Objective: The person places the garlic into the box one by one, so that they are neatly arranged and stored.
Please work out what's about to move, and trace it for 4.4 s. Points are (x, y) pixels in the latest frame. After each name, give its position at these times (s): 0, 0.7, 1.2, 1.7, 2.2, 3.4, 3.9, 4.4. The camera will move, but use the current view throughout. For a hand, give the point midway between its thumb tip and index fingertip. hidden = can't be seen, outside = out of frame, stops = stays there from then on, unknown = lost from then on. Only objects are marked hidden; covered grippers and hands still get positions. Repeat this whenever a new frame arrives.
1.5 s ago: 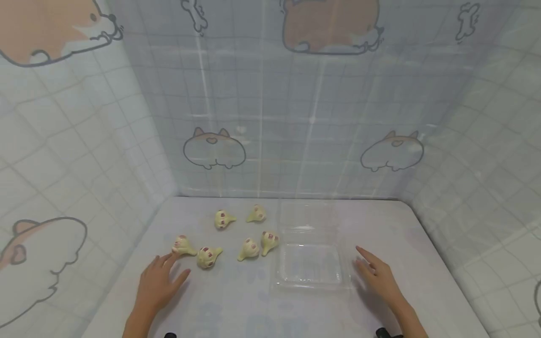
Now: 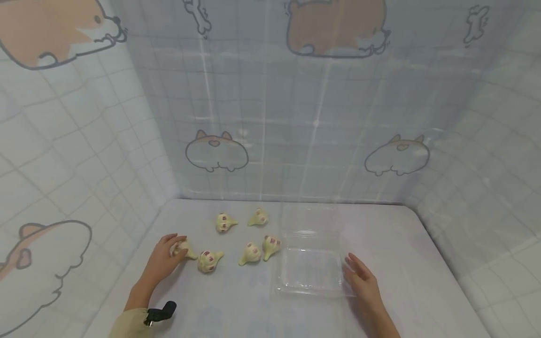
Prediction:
garlic bulb: (183, 249) (184, 249) (173, 240) (184, 239) (214, 236) (283, 244) (299, 247) (313, 249)
left hand: (176, 246) (180, 250) (170, 238) (179, 232) (206, 230) (276, 236) (295, 238) (310, 241)

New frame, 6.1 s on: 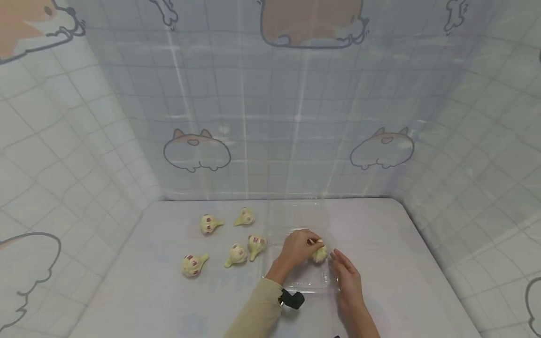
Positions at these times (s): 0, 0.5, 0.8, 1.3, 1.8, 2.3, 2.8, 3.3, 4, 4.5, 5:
left hand: (316, 245) (316, 245) (316, 245) (317, 245) (308, 245) (281, 237) (247, 232) (209, 237) (185, 252) (188, 257) (190, 261)

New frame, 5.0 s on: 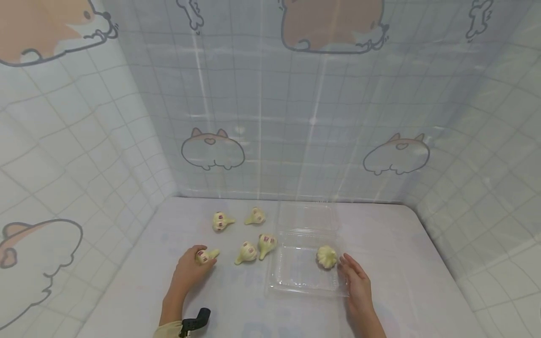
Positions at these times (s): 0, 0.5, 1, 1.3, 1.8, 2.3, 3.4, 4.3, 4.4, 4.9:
garlic bulb: (205, 256) (204, 256) (209, 261) (215, 258) (230, 260) (253, 265) (295, 267) (320, 271) (324, 272) (334, 274)
left hand: (202, 256) (200, 254) (202, 251) (207, 249) (225, 253) (248, 258) (291, 260) (317, 265) (321, 264) (332, 265)

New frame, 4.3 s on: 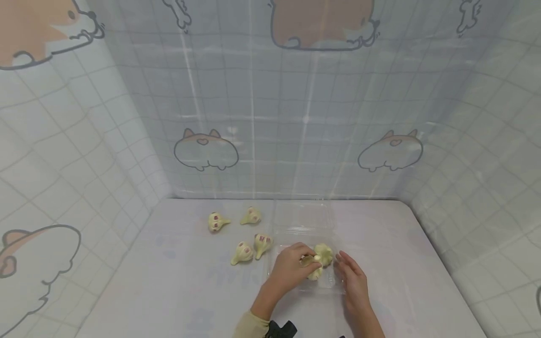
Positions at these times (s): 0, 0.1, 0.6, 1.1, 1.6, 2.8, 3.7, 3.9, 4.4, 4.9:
garlic bulb: (315, 269) (319, 271) (329, 272) (331, 276) (329, 277) (327, 277) stops
left hand: (312, 263) (316, 263) (327, 263) (330, 269) (329, 271) (325, 271) (307, 259) (297, 257) (260, 254) (234, 256)

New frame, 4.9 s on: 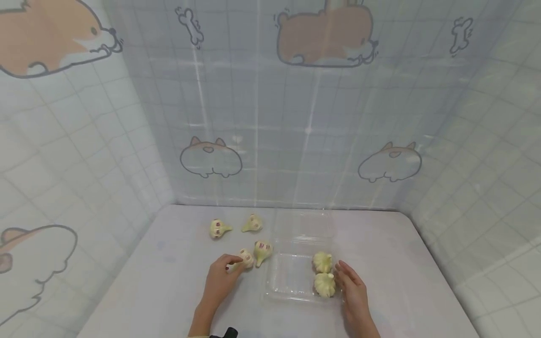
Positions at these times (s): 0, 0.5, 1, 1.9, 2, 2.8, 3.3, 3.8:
garlic bulb: (245, 258) (244, 259) (244, 259) (238, 263) (241, 261) (268, 253) (285, 250) (295, 250)
left hand: (236, 265) (229, 267) (231, 269) (229, 256) (232, 254) (261, 249) (280, 246) (290, 245)

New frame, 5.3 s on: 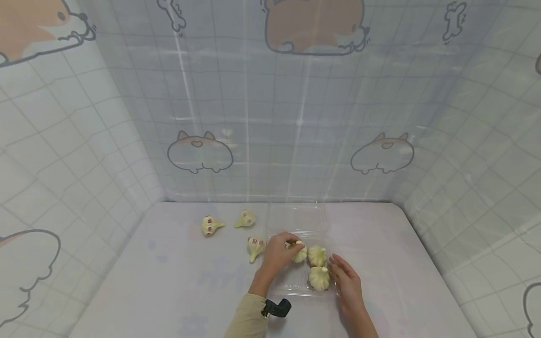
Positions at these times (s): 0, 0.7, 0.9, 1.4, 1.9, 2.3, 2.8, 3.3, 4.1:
left hand: (295, 246) (296, 249) (295, 251) (295, 250) (295, 249) (295, 246) (289, 243) (264, 240) (241, 251)

